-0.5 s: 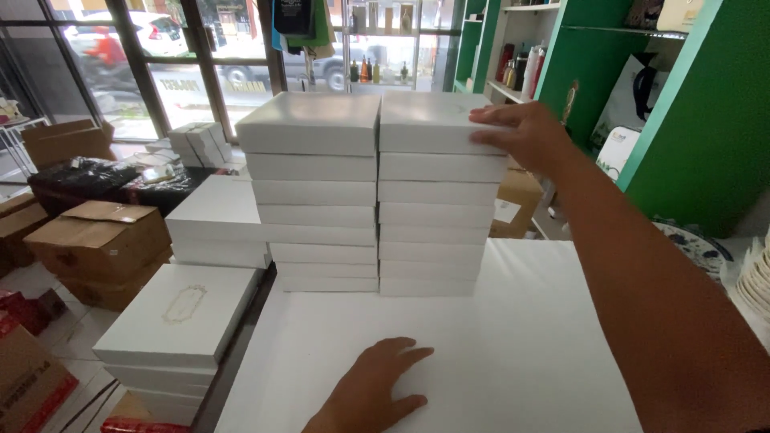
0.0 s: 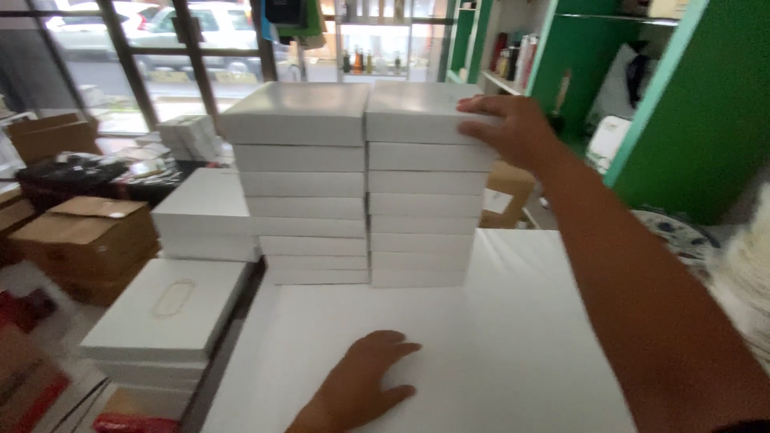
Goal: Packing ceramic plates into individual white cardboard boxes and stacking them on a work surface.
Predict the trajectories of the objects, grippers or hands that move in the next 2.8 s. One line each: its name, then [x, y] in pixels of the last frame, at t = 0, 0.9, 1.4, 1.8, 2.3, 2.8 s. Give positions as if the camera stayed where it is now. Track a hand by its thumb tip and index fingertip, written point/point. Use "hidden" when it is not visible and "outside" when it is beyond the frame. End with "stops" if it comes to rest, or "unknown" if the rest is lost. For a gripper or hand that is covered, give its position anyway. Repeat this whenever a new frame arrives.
left hand: [410, 391]/[415, 348] [390, 391]/[394, 351] [381, 381]/[389, 345] [385, 382]/[389, 347] [386, 381]/[391, 348] [392, 385]/[399, 353]
right hand: [458, 126]/[458, 109] outside outside outside outside outside

